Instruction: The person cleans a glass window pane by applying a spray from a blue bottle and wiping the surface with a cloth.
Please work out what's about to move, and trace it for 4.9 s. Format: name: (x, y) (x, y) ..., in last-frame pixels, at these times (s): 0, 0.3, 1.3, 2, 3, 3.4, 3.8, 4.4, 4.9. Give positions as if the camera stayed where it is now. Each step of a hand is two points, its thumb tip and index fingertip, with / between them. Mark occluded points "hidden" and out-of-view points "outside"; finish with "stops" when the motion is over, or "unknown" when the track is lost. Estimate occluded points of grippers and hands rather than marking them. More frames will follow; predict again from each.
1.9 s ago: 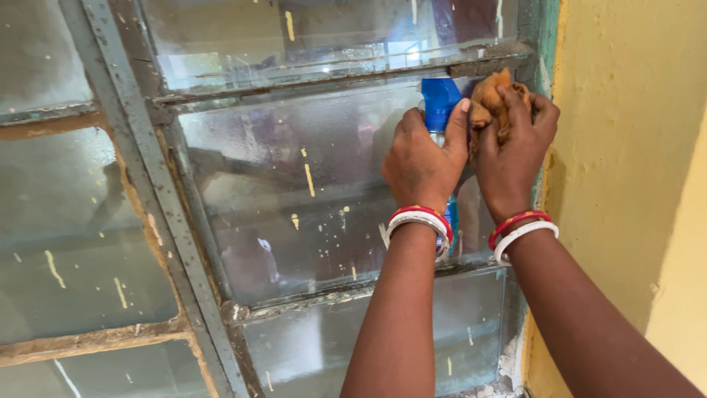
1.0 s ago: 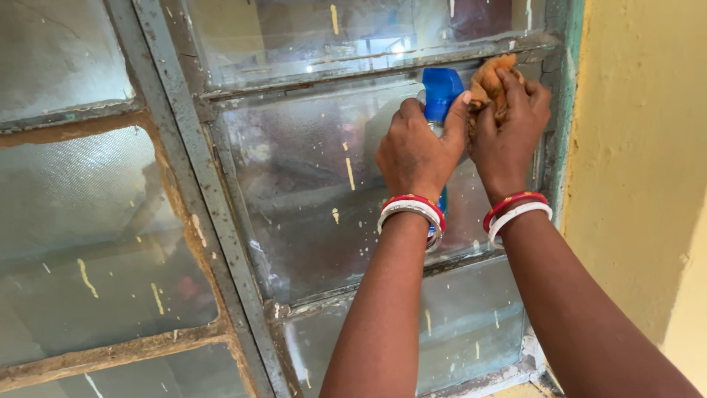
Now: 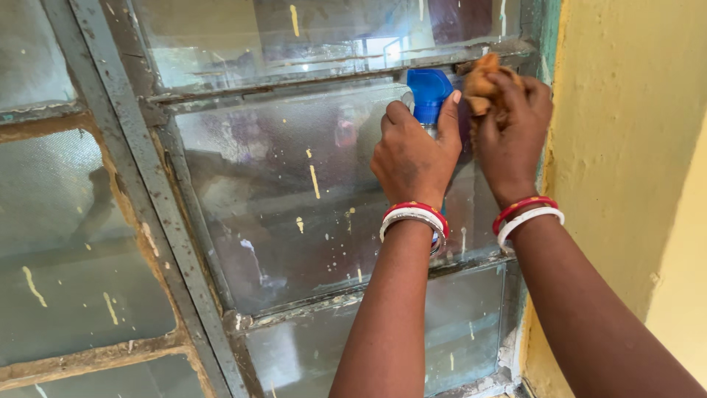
blue spray bottle: (428, 134) (432, 135) (465, 163) (462, 172) (407, 191) (410, 194) (408, 195) (413, 193) (421, 188)
orange cloth: (489, 86) (494, 89) (506, 168) (502, 136) (461, 179) (448, 179) (443, 171) (434, 117) (441, 88)
left hand: (458, 95)/(410, 122) (458, 93)/(412, 119) (491, 126)/(441, 140) (493, 142)/(445, 147) (434, 157)/(395, 170) (436, 158)/(395, 171) (435, 162)/(393, 170) (441, 160)/(394, 166) (447, 150)/(400, 166)
right hand: (491, 109)/(491, 76) (495, 116)/(501, 82) (495, 195)/(504, 165) (489, 156)/(496, 128) (466, 200)/(470, 169) (435, 197)/(436, 177) (427, 184)/(426, 173) (447, 136)/(433, 114) (455, 109)/(442, 82)

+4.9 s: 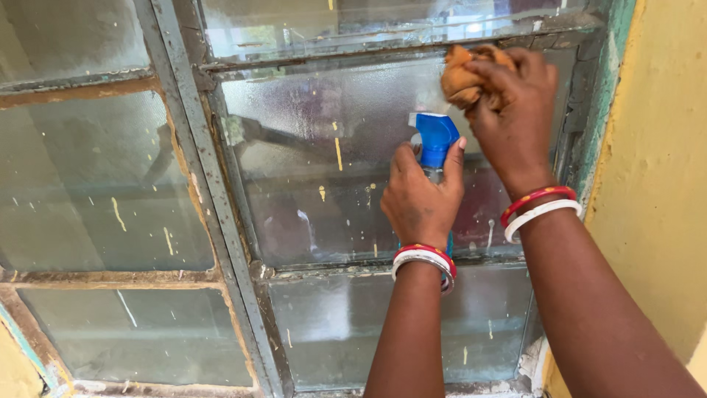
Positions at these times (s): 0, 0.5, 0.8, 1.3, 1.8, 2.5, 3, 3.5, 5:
blue spray bottle: (433, 177) (471, 151) (471, 144) (466, 171) (466, 171) (426, 174) (370, 187) (309, 181) (266, 176)
orange cloth: (473, 76) (514, 70) (526, 73) (514, 150) (508, 188) (472, 165) (435, 154) (389, 129) (355, 100)
left hand: (463, 142)/(417, 153) (506, 117)/(455, 134) (506, 109)/(456, 131) (498, 139)/(450, 146) (494, 141)/(450, 146) (451, 146)/(416, 155) (393, 159)/(365, 167) (326, 152)/(306, 164) (280, 145)/(261, 150)
right hand: (487, 100)/(473, 70) (526, 97)/(519, 65) (531, 100)/(529, 70) (516, 173)/(508, 146) (502, 210)/(506, 180) (469, 187)/(464, 159) (429, 176)/(435, 153) (390, 151)/(391, 128) (360, 117)/(356, 95)

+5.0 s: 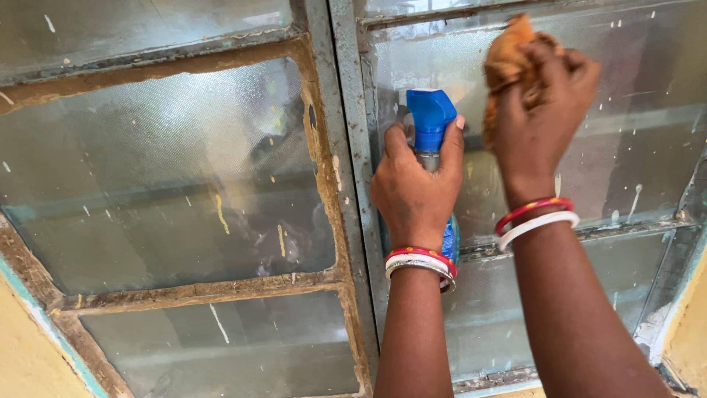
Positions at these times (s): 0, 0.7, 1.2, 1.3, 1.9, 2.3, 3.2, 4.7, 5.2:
blue spray bottle: (429, 163) (445, 142) (421, 150) (419, 154) (443, 191) (496, 179) (577, 173) (606, 186) (581, 188)
orange cloth: (516, 62) (522, 54) (450, 43) (436, 49) (459, 124) (583, 118) (621, 128) (643, 187) (621, 181)
left hand: (461, 122)/(412, 132) (483, 99)/(432, 115) (453, 105)/(418, 125) (452, 106)/(415, 125) (477, 149)/(434, 164) (534, 141)/(486, 158) (619, 134)/(556, 142) (645, 152)/(583, 156) (617, 152)/(563, 160)
right hand: (517, 83)/(522, 56) (518, 86)/(528, 48) (453, 80)/(448, 42) (452, 93)/(432, 58) (451, 154)/(445, 123) (580, 133)/(596, 104) (606, 160)/(622, 124) (646, 205)/(646, 187) (621, 200)/(621, 184)

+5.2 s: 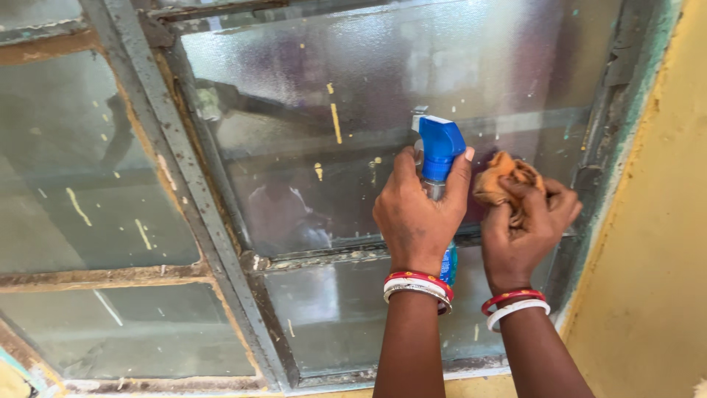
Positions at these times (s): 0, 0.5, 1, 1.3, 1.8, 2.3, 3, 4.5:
blue spray bottle: (435, 191) (387, 187) (328, 189) (299, 188) (268, 189) (244, 189) (222, 186) (433, 156)
orange cloth: (505, 184) (447, 180) (392, 160) (384, 158) (350, 159) (323, 135) (244, 90) (588, 41)
left hand: (468, 153)/(424, 158) (418, 145)/(378, 153) (354, 147)/(317, 152) (321, 144)/(293, 158) (287, 147)/(267, 161) (260, 148)/(246, 162) (236, 141)/(223, 154) (471, 110)/(420, 118)
right hand: (504, 204)/(503, 187) (439, 204)/(436, 180) (386, 188)/(379, 159) (387, 182)/(380, 158) (355, 180)/(345, 158) (329, 158)/(320, 132) (251, 125)/(232, 96) (591, 95)/(593, 42)

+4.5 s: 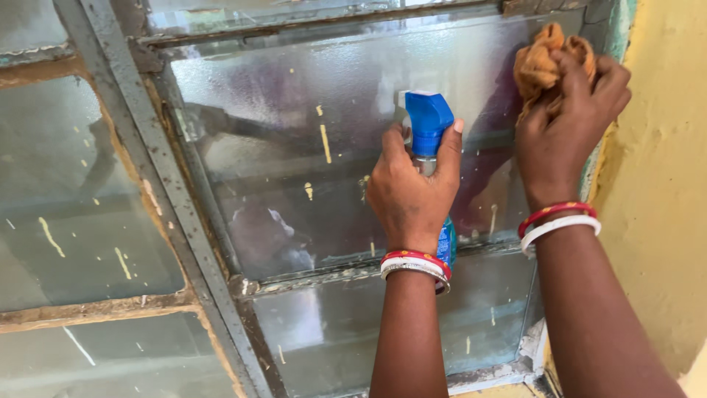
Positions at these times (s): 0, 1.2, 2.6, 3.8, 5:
blue spray bottle: (426, 167) (443, 165) (459, 129) (439, 159) (280, 174)
orange cloth: (549, 66) (514, 136) (512, 84) (511, 115) (349, 94)
left hand: (460, 125)/(413, 133) (472, 129)/(413, 128) (496, 94)/(441, 99) (471, 127)/(424, 127) (302, 136)/(268, 142)
right hand: (554, 112)/(553, 67) (513, 167)/(525, 130) (498, 113)/(495, 92) (506, 148)/(512, 115) (357, 135)/(349, 99)

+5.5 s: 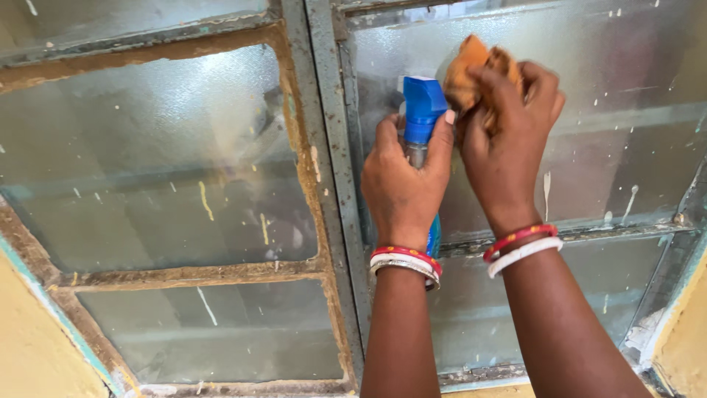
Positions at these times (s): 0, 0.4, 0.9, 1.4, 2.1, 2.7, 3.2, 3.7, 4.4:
blue spray bottle: (416, 155) (418, 152) (410, 151) (403, 156) (442, 143) (501, 138) (562, 144) (614, 142) (633, 139)
orange cloth: (478, 75) (483, 43) (478, 37) (429, 29) (530, 33) (574, 67) (661, 65) outside (701, 100)
left hand: (451, 117)/(411, 123) (450, 118)/(407, 120) (442, 115)/(401, 120) (428, 114)/(404, 121) (475, 102)/(434, 113) (541, 98)/(489, 106) (609, 104)/(551, 112) (671, 101)/(596, 105) (689, 99)/(609, 102)
right hand: (480, 115)/(477, 82) (488, 84)/(484, 43) (483, 72)/(481, 28) (445, 63)/(432, 29) (533, 60)/(540, 14) (578, 96)/(583, 58) (664, 89)/(676, 53) outside (690, 128)/outside

